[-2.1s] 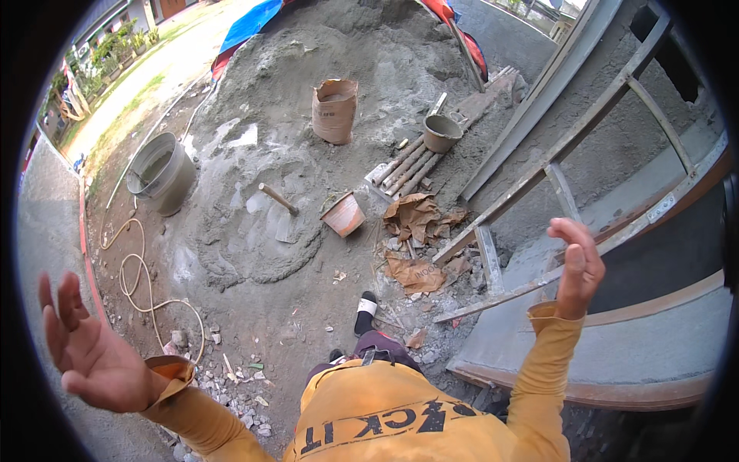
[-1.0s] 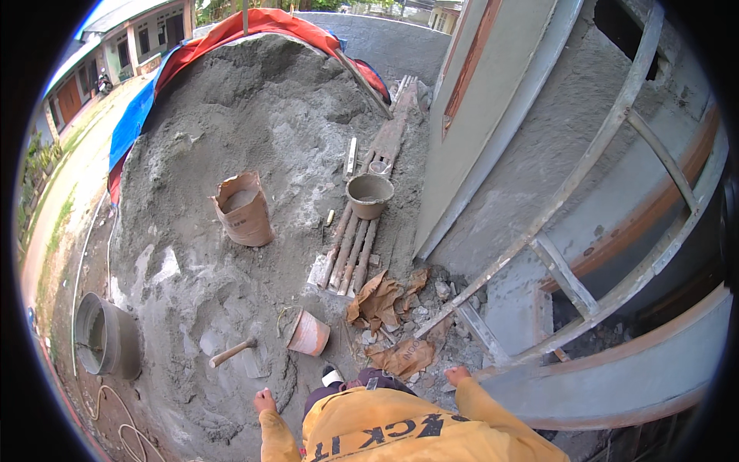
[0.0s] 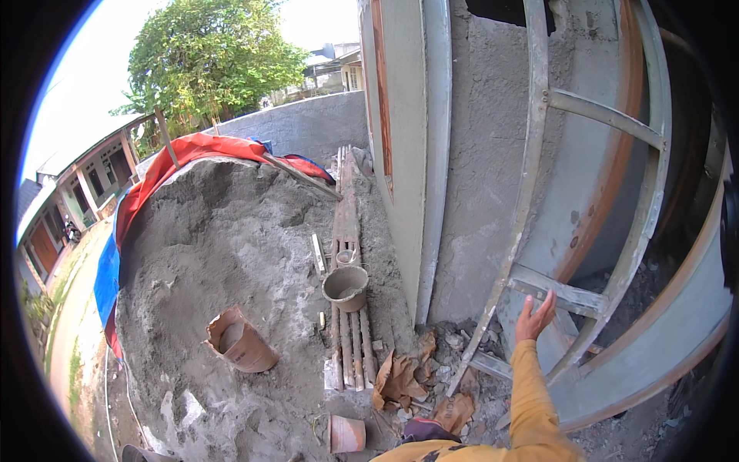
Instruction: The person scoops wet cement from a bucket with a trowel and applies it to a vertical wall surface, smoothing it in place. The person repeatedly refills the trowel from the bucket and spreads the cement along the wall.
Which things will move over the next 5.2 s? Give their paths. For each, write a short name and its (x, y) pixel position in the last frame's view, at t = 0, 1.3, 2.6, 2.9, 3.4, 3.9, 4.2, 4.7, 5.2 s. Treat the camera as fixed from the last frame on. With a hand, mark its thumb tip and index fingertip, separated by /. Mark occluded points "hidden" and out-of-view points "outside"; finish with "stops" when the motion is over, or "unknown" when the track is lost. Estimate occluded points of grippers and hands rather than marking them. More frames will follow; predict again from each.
left hand: (316, 434)/(316, 440) (362, 443)/(358, 448) (366, 436)/(362, 442) (365, 435)/(360, 440) (365, 436)/(361, 441) (350, 437)/(347, 443) (338, 434)/(336, 440) (330, 434)/(329, 441) (324, 434)/(323, 441)
right hand: (530, 299)/(552, 291) (544, 296)/(559, 282) unknown

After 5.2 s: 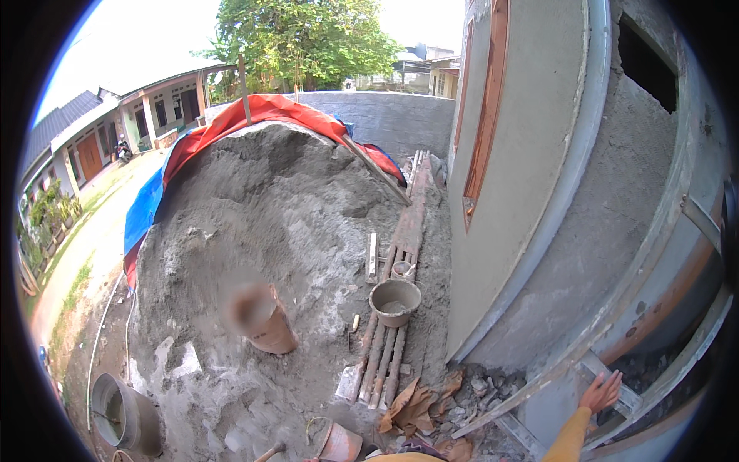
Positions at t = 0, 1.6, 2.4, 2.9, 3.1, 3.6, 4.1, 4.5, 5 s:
left hand: (322, 443)/(318, 448) (328, 449)/(328, 453) outside outside outside outside (325, 444)/(322, 448) outside (322, 388)/(321, 397)

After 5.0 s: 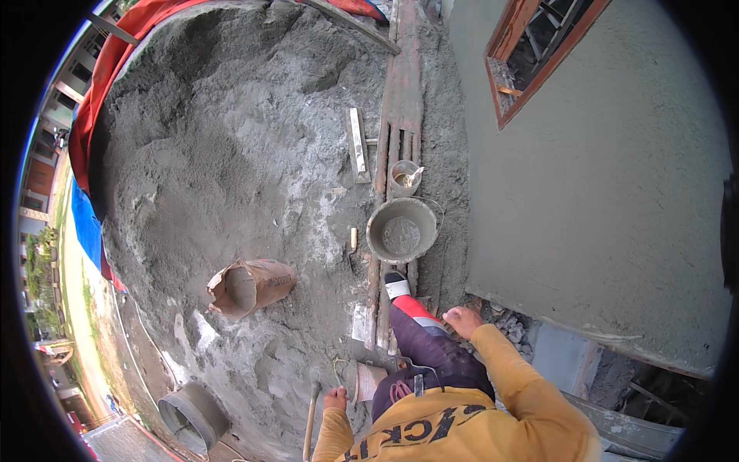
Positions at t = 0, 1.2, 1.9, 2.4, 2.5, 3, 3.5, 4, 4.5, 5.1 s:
steel trowel with pale wooden handle: (353, 253) (353, 253) (353, 260) (345, 252) (332, 236) (394, 160) (450, 294) (432, 291) (446, 259) (427, 307)
cement-coated bucket with wire handle: (402, 230) (402, 230) (402, 230) (402, 230) (402, 230) (402, 230) (395, 224) (382, 224) (382, 227) (388, 226)
left hand: (342, 388)/(344, 394) (341, 320)/(338, 327) (353, 274)/(346, 277) (338, 260)/(334, 262) (326, 244)/(322, 245) (374, 176)/(374, 160) (445, 233)/(442, 219) (373, 218)/(374, 209) (374, 214)/(368, 207) (377, 211)/(378, 210)
right hand: (444, 316)/(449, 316) (441, 255)/(446, 249) (464, 255)/(471, 251) (448, 244)/(447, 239) (425, 223)/(434, 211) (419, 189)/(424, 178) (447, 314)/(453, 315) (437, 310)/(445, 310) (447, 278)/(452, 273) (430, 316)/(433, 310)

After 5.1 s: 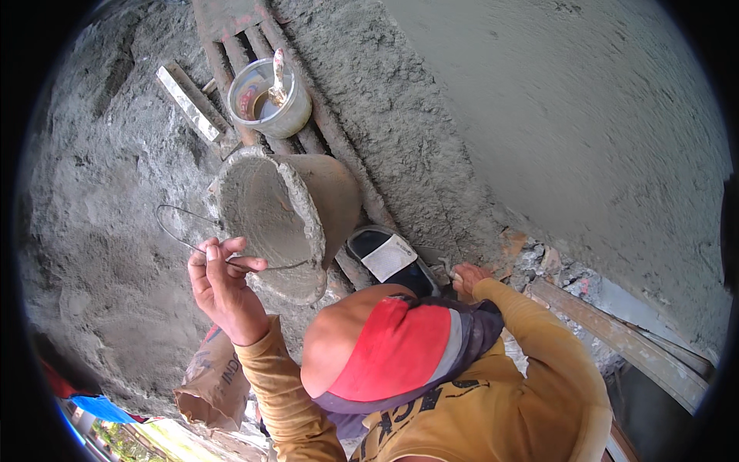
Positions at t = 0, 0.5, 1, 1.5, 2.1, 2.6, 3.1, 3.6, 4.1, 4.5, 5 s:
steel trowel with pale wooden handle: (446, 271) (438, 219) (398, 126) (395, 139) (406, 183) (367, 141) (378, 110) (403, 131) (276, 198) (290, 193) (462, 267)
cement-coated bucket with wire handle: (285, 219) (281, 205) (278, 221) (290, 233) (288, 235) (286, 237) (292, 236) (254, 234) (275, 235) (292, 218) (284, 227)
left hand: (208, 252)/(214, 239) (195, 247)/(215, 253) (196, 307)/(214, 303) (190, 301)/(208, 293) unknown
right hand: (457, 284)/(458, 270) (465, 256)/(466, 239) (431, 158)/(433, 140) (423, 182)/(428, 165) (440, 217)/(448, 207) (383, 150)/(394, 145) (392, 126)/(405, 122) (429, 151)/(437, 133) (372, 222)/(360, 191) (386, 229)/(376, 198) (490, 294)/(495, 280)

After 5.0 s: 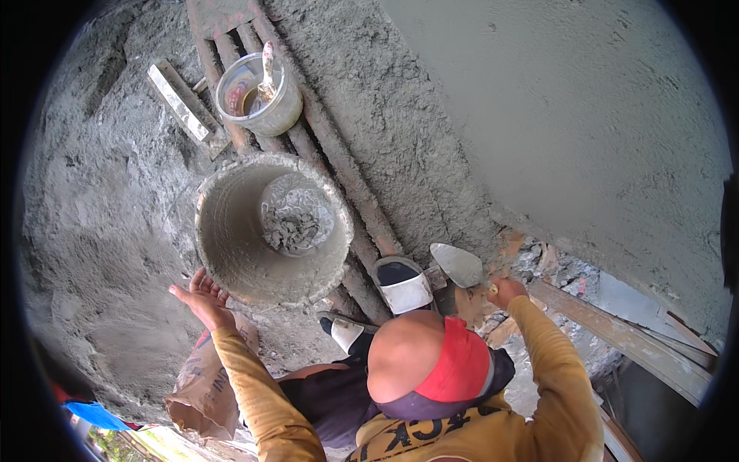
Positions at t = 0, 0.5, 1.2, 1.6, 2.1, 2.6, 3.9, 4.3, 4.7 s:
steel trowel with pale wooden handle: (461, 268) (429, 214) (424, 205) (492, 289) (483, 277) (472, 265) (470, 223) (445, 195) (386, 173)
cement-coated bucket with wire handle: (275, 229) (271, 235) (266, 239) (259, 237) (263, 231) (267, 229) (280, 222) (299, 214) (273, 224)
left hand: (170, 286)/(203, 267) (168, 283)/(201, 266) (169, 277)/(200, 264) (165, 276)/(192, 261) (167, 276)/(196, 258) (168, 278)/(199, 261) (175, 275)/(202, 258) (191, 269)/(214, 249) (186, 276)/(209, 264)
right hand: (489, 296)/(494, 281) (456, 236)/(459, 229) (443, 246)/(452, 238) (497, 323)/(507, 318) (489, 307)/(499, 297) (474, 287)/(482, 284) (469, 254)/(477, 251) (474, 255)/(485, 233) (433, 247)/(443, 217)

